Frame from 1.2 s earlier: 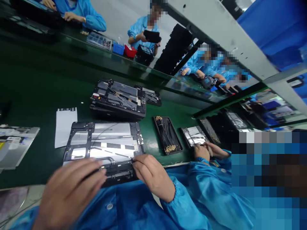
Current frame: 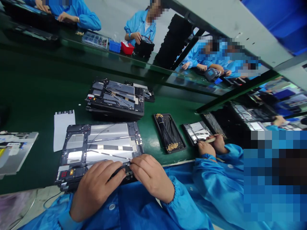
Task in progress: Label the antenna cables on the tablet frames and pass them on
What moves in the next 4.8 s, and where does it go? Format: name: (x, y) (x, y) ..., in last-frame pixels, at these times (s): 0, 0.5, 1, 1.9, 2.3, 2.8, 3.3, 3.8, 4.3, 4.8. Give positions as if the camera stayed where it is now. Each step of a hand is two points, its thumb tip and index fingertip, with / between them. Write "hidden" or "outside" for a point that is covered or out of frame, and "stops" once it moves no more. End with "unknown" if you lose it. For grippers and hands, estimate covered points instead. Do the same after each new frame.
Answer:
black tablet frame with silver panel: (100, 151) (100, 151) (100, 151) (100, 151) (100, 151) (100, 151) (100, 151) (104, 136) (113, 96) (114, 96)
black tablet frame with taped cables: (143, 91) (143, 91) (143, 91) (143, 91) (143, 91) (143, 91) (143, 91) (143, 91) (143, 91) (95, 78)
left hand: (118, 176)/(124, 173) (118, 175)/(123, 174) (124, 174)/(126, 170) (124, 174)/(127, 170) (124, 174)/(127, 169) (123, 174)/(126, 169) (96, 170)/(92, 154) (66, 143)/(54, 119) (84, 84)/(83, 81) (83, 78)/(80, 78)
right hand: (133, 172)/(128, 168) (134, 172)/(128, 168) (134, 171)/(129, 167) (135, 168)/(131, 168) (135, 169)/(131, 168) (136, 169)/(131, 167) (130, 174)/(133, 152) (135, 156)/(142, 134) (136, 112)/(143, 97) (139, 87)/(136, 91)

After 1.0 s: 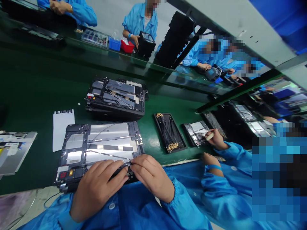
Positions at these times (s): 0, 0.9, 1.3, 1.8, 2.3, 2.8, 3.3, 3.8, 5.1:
black tablet frame with silver panel: (100, 151) (100, 151) (100, 151) (100, 151) (100, 151) (104, 136) (113, 95) stops
black tablet frame with taped cables: (146, 92) (146, 92) (146, 92) (146, 92) (146, 92) (146, 92) (146, 92) (93, 74) (100, 156)
left hand: (124, 175)/(126, 170) (124, 175)/(127, 170) (124, 175)/(127, 170) (123, 175)/(127, 170) (96, 171)/(91, 155) (65, 144)/(53, 118) (83, 83)/(83, 79) (83, 77)/(80, 77) (46, 140)/(54, 127)
right hand: (135, 171)/(129, 168) (136, 169)/(132, 168) (136, 169)/(132, 168) (136, 170)/(131, 168) (131, 174)/(134, 152) (135, 156)/(143, 134) (136, 112)/(144, 96) (139, 87)/(136, 91) (143, 142)/(144, 129)

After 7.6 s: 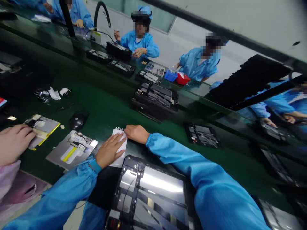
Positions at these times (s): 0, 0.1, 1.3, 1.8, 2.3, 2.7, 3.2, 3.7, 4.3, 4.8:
black tablet frame with taped cables: (202, 135) (202, 135) (202, 135) (202, 135) (202, 135) (202, 135) (202, 135) (202, 135) (173, 117) (164, 118)
left hand: (124, 150)/(126, 139) (124, 149)/(126, 139) (123, 149)/(125, 139) (119, 189)/(120, 186) outside outside outside outside (152, 118)/(149, 118) unknown
right hand: (125, 134)/(126, 135) (128, 130)/(128, 131) (129, 123)/(129, 126) outside outside outside outside outside (190, 122)/(191, 120) (182, 127)/(182, 127)

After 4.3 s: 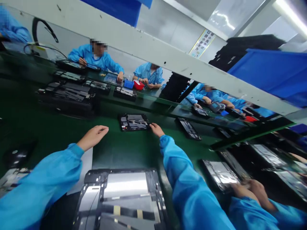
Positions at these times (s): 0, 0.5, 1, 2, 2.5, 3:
black tablet frame with taped cables: (134, 122) (130, 125) (122, 151) (130, 150) stops
right hand: (148, 123)/(149, 121) (145, 128)/(146, 128) (123, 146)/(122, 145) (175, 221)/(174, 228) outside outside

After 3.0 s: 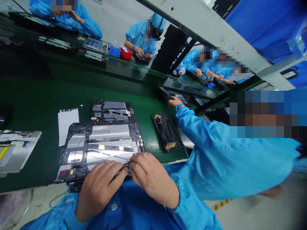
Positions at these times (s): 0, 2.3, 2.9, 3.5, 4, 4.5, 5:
black tablet frame with taped cables: (102, 151) hidden (98, 105) (101, 115) stops
black tablet frame with taped cables: (113, 112) (111, 115) (151, 101) (110, 153) (102, 153) stops
right hand: (131, 169)/(129, 169) (126, 101)/(127, 99) (168, 93)/(173, 94) (135, 133)/(135, 126) (71, 114)/(69, 115) (57, 115)/(59, 115) (102, 179)/(97, 180)

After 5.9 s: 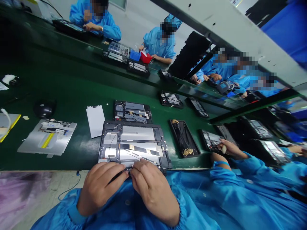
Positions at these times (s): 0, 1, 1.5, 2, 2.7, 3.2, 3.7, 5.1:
black tablet frame with taped cables: (134, 146) (134, 146) (134, 146) (134, 146) (134, 146) (134, 146) (134, 146) (134, 137)
left hand: (119, 179)/(127, 175) (120, 181)/(128, 177) (94, 118)/(96, 118) (95, 122)/(97, 120) (128, 178)/(137, 172) (152, 177)/(156, 173) (153, 174)/(158, 171) (99, 137)/(92, 117)
right hand: (134, 176)/(128, 172) (134, 188)/(129, 180) (99, 108)/(97, 108) (95, 109)/(94, 110) (167, 173)/(163, 171) (164, 174)/(157, 168) (165, 170)/(161, 168) (175, 142)/(171, 130)

